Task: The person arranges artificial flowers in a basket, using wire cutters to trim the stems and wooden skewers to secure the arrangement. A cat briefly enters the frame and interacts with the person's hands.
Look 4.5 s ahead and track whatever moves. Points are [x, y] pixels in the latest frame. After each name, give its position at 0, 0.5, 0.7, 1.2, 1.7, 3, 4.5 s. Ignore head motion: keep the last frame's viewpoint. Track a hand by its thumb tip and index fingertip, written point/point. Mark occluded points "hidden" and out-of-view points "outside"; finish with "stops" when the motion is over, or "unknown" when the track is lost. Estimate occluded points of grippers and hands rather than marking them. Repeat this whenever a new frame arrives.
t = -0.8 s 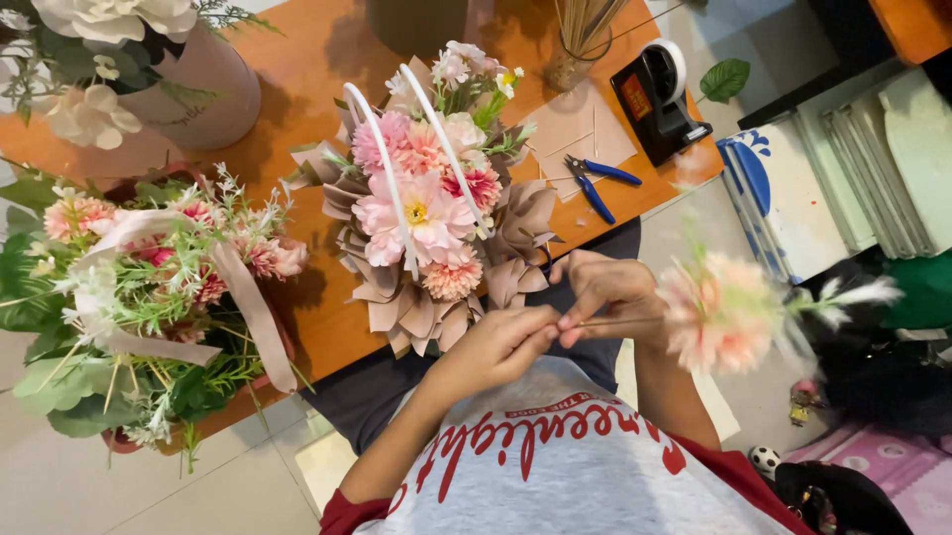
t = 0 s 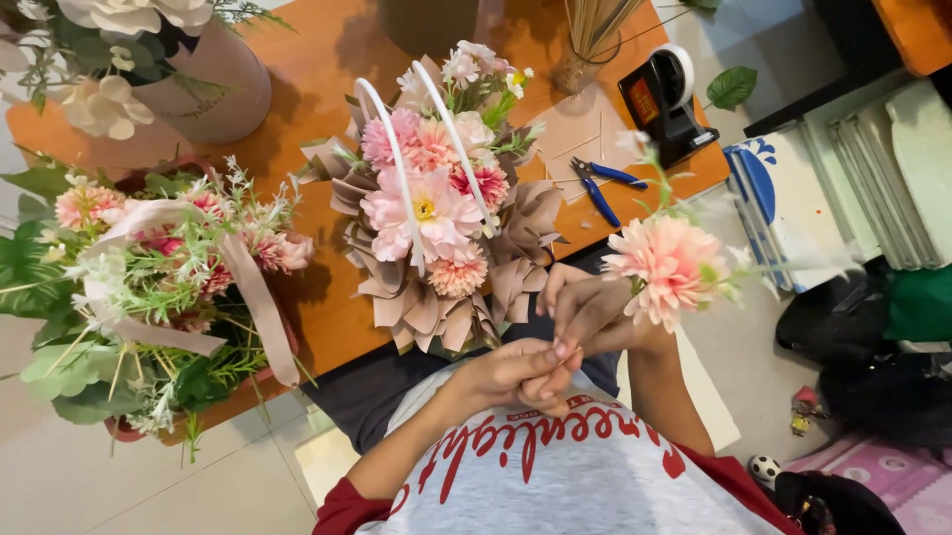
peach-pink artificial flower sprig with wooden skewer: [663, 270] [719, 274] [727, 394] [694, 259] [688, 201] [605, 170] [586, 140]
left hand: [562, 348]/[556, 396] [559, 325]/[571, 349] [554, 353]/[566, 385] [543, 311]/[552, 342] [559, 320]/[585, 359] [538, 352]/[562, 347] [537, 321]/[555, 315]
right hand: [568, 355]/[556, 357] [567, 347]/[560, 326] [565, 340]/[557, 329] [561, 315]/[558, 301] [578, 318]/[580, 308] [633, 264]/[598, 247] [723, 152]/[720, 150]

